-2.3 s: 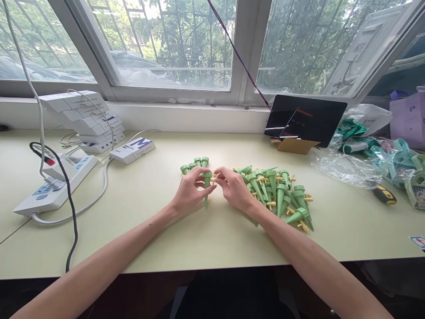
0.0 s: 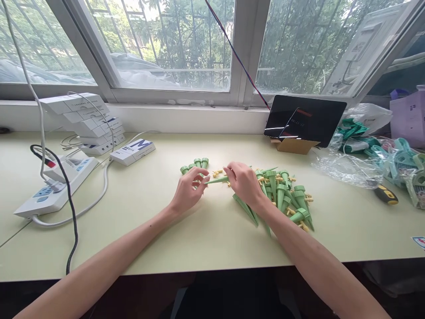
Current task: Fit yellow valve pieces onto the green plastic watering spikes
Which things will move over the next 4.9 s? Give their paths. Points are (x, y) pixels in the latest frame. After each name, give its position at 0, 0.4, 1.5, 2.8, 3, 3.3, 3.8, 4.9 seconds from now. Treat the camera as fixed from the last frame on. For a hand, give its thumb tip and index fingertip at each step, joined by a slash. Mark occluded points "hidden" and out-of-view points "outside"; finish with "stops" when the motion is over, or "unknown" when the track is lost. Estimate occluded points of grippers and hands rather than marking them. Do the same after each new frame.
green watering spike: (220, 180) (223, 188) (225, 202) stops
green watering spike: (185, 172) (185, 172) (185, 172) (188, 177) (190, 178) (190, 178) (187, 176) (210, 199)
left hand: (211, 178)/(209, 178) (214, 183)/(212, 187) (212, 183)/(211, 189) (185, 165)/(183, 165) (187, 168)/(185, 168) (186, 169)/(185, 172) (183, 165)/(183, 167) (212, 185)/(215, 185)
right hand: (226, 169)/(227, 176) (227, 174)/(229, 182) (228, 180)/(229, 187) (226, 179)/(226, 185) (221, 179)/(222, 187) (211, 190)/(219, 198) (212, 190)/(217, 199) (222, 180)/(218, 182)

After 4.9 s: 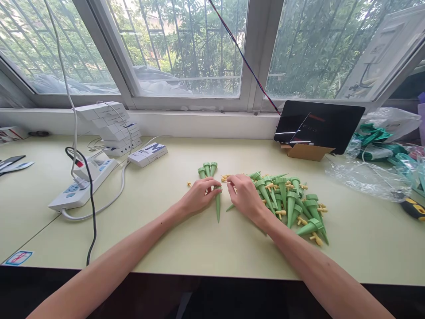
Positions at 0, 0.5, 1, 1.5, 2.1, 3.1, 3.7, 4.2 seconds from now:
green watering spike: (218, 202) (218, 201) (217, 198) (217, 196) (215, 190) (217, 193) (218, 191) (218, 189)
left hand: (220, 189)/(223, 189) (220, 188)/(220, 189) (220, 185)/(219, 187) (219, 184)/(219, 185) (217, 179)/(217, 181) (220, 182)/(217, 183) (219, 181)/(219, 180) (218, 178)/(217, 180)
right hand: (230, 184)/(226, 185) (235, 184)/(232, 182) (236, 185)/(233, 188) (236, 186)/(229, 188) (233, 187)/(230, 195) (223, 187)/(222, 192) stops

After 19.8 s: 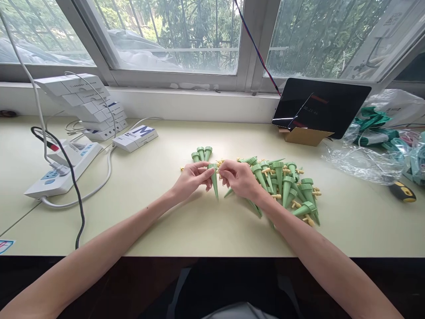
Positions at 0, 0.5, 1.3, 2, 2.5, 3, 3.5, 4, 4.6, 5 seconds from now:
green watering spike: (214, 178) (214, 179) (214, 178) (206, 181) (207, 183) (209, 184) stops
yellow valve piece: (218, 169) (218, 170) (218, 169) (215, 176) (215, 176) (216, 178) stops
left hand: (216, 171)/(215, 174) (215, 170)/(215, 175) (215, 168)/(215, 174) (219, 167)/(219, 178) (219, 169)/(218, 174) (216, 171)/(214, 174) (214, 171)/(212, 174) (194, 156)/(194, 158) (188, 163)/(186, 159) (185, 162)/(188, 161)

